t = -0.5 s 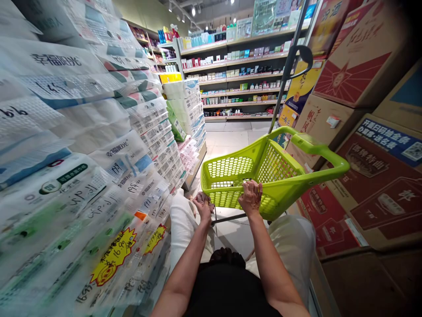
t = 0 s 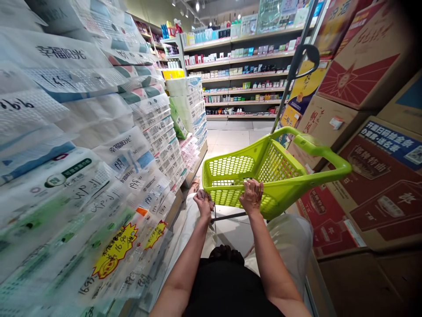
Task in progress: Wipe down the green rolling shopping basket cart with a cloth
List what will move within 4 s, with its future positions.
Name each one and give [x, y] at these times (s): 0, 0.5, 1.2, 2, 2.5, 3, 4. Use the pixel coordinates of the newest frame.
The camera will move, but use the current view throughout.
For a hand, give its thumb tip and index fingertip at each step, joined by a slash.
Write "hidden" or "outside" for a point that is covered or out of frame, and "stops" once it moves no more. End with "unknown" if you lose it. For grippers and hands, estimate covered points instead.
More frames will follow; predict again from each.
small grayish cloth: [205, 196] [201, 194] [212, 194] [211, 201] [206, 197] [214, 193] [225, 193]
left hand: [205, 192]/[199, 194] [206, 191]/[201, 191] [220, 200]/[218, 192] [213, 205]/[211, 198] [209, 199]/[204, 196] [219, 197]/[215, 190] [221, 196]/[229, 192]
right hand: [245, 194]/[242, 184] [246, 193]/[243, 185] [247, 194]/[243, 185] [246, 196]/[242, 185] [250, 196]/[245, 187] [252, 195]/[245, 188] [246, 204]/[239, 197]

